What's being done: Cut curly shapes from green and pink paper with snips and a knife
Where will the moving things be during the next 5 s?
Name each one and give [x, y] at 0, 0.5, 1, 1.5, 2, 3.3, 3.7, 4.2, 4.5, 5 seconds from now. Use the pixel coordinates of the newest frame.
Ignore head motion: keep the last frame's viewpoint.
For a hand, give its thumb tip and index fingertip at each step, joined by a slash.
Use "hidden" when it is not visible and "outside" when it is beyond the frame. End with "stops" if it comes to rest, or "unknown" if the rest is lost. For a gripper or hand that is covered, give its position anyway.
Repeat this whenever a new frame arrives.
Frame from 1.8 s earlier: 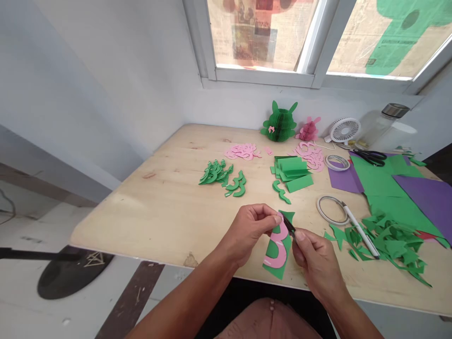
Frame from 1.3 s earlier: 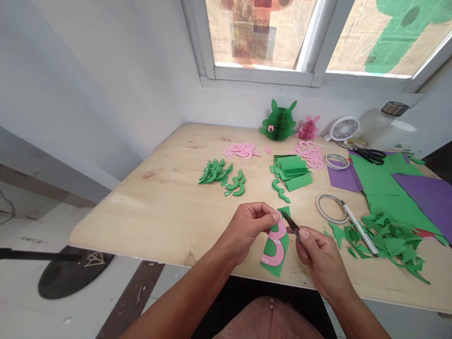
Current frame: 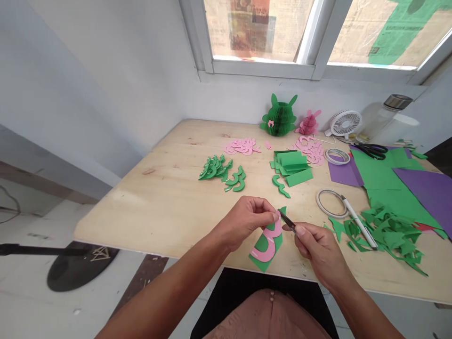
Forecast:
blue-handled thread snips: [292, 226] [293, 226] [293, 223] [296, 214] [288, 213] [289, 211] [287, 210] [281, 218] [339, 221] [282, 223]
green paper with pink curly template: [269, 241] [269, 241] [269, 241] [274, 242] [273, 243] [272, 243] [271, 244] [247, 232] [249, 231] [264, 241]
left hand: [284, 219]/[279, 223] [283, 218]/[278, 222] [284, 218]/[278, 222] [283, 217]/[276, 222] [282, 221]/[278, 226] [285, 227]/[282, 231] [283, 226]/[281, 231] [246, 213]/[243, 216] [244, 212]/[241, 215] [260, 222]/[257, 224]
right hand: [294, 226]/[283, 232] [294, 226]/[282, 232] [296, 223]/[284, 226] [297, 220]/[286, 219] [278, 217]/[277, 221] [279, 217]/[282, 223] [278, 217]/[281, 223] [273, 214]/[271, 222] [329, 212]/[320, 213] [265, 230]/[267, 229]

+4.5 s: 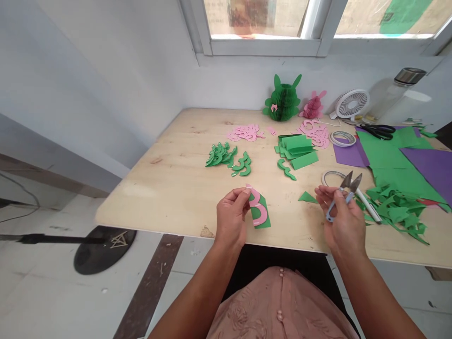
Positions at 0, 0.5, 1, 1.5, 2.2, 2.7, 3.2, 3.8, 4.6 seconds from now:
blue-handled thread snips: [345, 195] [290, 198] [290, 201] [292, 199] [291, 196] [290, 194] [289, 194] [294, 194] [292, 202]
green paper with pink curly template: [258, 207] [273, 215] [276, 217] [278, 216] [278, 214] [278, 211] [278, 211] [271, 203] [272, 207]
left hand: [253, 190]/[250, 194] [269, 197]/[266, 200] [273, 199]/[269, 202] [274, 199]/[272, 198] [274, 209]/[273, 213] [275, 205]/[273, 210] [276, 205]/[274, 211] [269, 199]/[266, 206] [269, 203]/[267, 210]
right hand: [335, 187]/[326, 190] [274, 205]/[275, 206] [274, 207]/[279, 213] [276, 205]/[281, 210] [276, 203]/[281, 209] [276, 202]/[282, 208] [275, 202]/[280, 206] [284, 197]/[284, 207] [278, 207]/[282, 214]

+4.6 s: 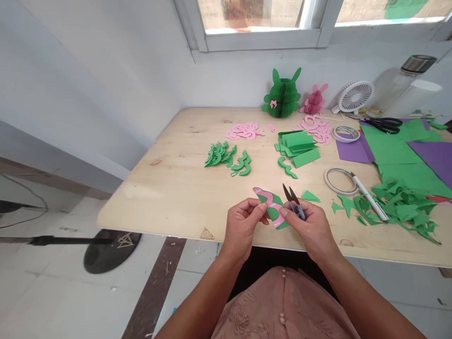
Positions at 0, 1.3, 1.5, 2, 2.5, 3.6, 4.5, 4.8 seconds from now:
blue-handled thread snips: [294, 202] [294, 197] [292, 197] [291, 195] [291, 195] [289, 198] [297, 205] [300, 222]
green paper with pink curly template: [273, 208] [284, 219] [284, 220] [286, 224] [287, 225] [285, 227] [274, 215] [265, 202]
left hand: [269, 204]/[268, 212] [281, 212]/[278, 222] [282, 213]/[279, 223] [284, 218]/[283, 226] [286, 222]/[283, 225] [284, 221]/[277, 228] [269, 209]/[266, 216] [258, 199]/[256, 207]
right hand: [279, 208]/[283, 215] [280, 202]/[285, 209] [279, 203]/[283, 209] [278, 202]/[283, 208] [278, 202]/[284, 209] [276, 205]/[279, 211] [298, 198]/[285, 211] [300, 218]/[288, 224]

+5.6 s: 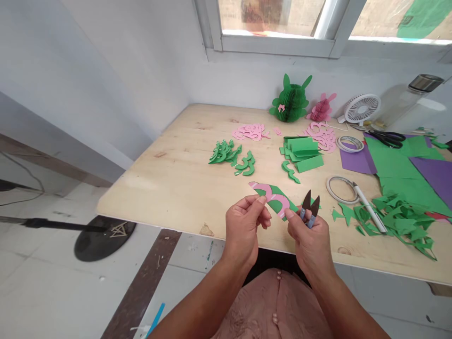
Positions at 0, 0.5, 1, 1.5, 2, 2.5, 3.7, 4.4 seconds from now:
right hand: [286, 209]/[295, 223] [286, 208]/[296, 222] [287, 206]/[300, 220] [290, 207]/[304, 220] stops

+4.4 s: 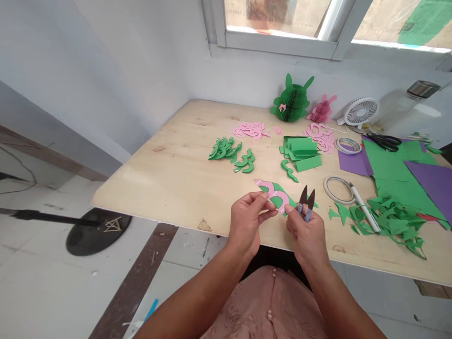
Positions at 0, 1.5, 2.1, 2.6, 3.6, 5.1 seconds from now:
blue-handled thread snips: [305, 206] [303, 206] [289, 202] [280, 201] [280, 194] [281, 192]
green paper with pink curly template: [275, 195] [273, 195] [258, 171] [261, 169] stops
left hand: [271, 193]/[268, 199] [287, 207]/[278, 216] [275, 178]/[268, 187] [279, 175]/[272, 187] [281, 175]/[275, 188] [283, 174]/[277, 190]
right hand: [285, 205]/[301, 221] [285, 203]/[293, 216] [293, 195]/[276, 201] [283, 194]/[277, 215] [281, 192]/[275, 207] [281, 191]/[277, 209]

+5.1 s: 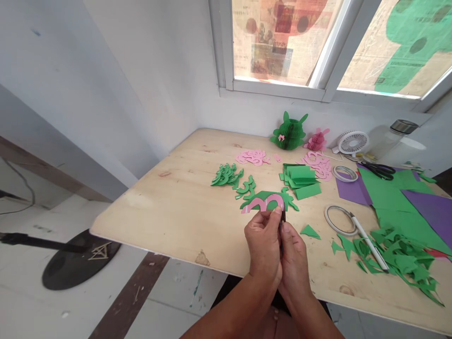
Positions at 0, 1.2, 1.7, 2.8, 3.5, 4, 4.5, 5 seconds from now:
blue-handled thread snips: [282, 223] [285, 223] [286, 223] [288, 224] [288, 221] [286, 223] [319, 223] [307, 225]
green paper with pink curly template: [265, 202] [267, 201] [268, 201] [271, 201] [270, 202] [270, 202] [272, 213] [277, 224]
left hand: [284, 206]/[279, 222] [284, 207]/[280, 221] [285, 207]/[281, 222] [289, 207]/[283, 221] [290, 208]/[282, 221] [289, 209]/[280, 222] [286, 223]/[277, 233] [293, 238]/[283, 247]
right hand: [283, 223]/[280, 242] [285, 224]/[283, 246] [286, 224]/[284, 246] [289, 224]/[284, 246] [290, 225]/[282, 244] [288, 226]/[277, 239] [306, 225]/[299, 221] [289, 230]/[294, 236]

